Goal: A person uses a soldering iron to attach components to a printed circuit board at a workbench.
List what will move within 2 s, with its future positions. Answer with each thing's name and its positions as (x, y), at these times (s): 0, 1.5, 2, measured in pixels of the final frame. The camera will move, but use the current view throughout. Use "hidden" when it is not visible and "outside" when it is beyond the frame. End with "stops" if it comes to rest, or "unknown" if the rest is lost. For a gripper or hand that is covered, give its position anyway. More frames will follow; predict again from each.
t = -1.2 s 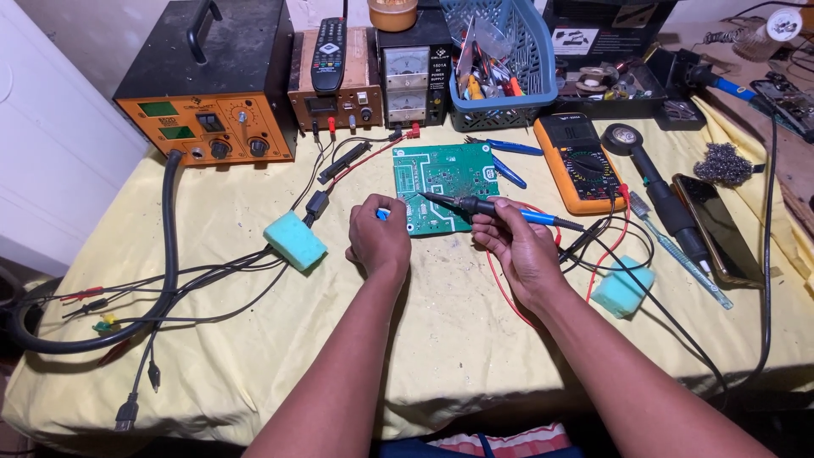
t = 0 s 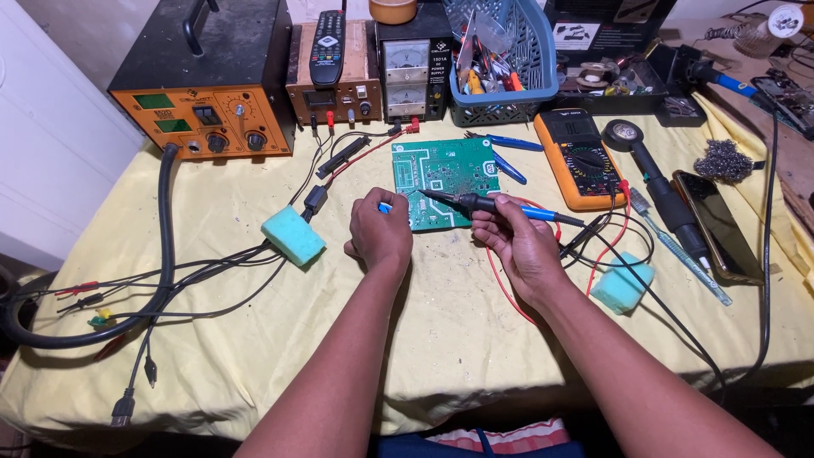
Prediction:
small blue hand tool: (384, 207) (369, 212) (369, 216)

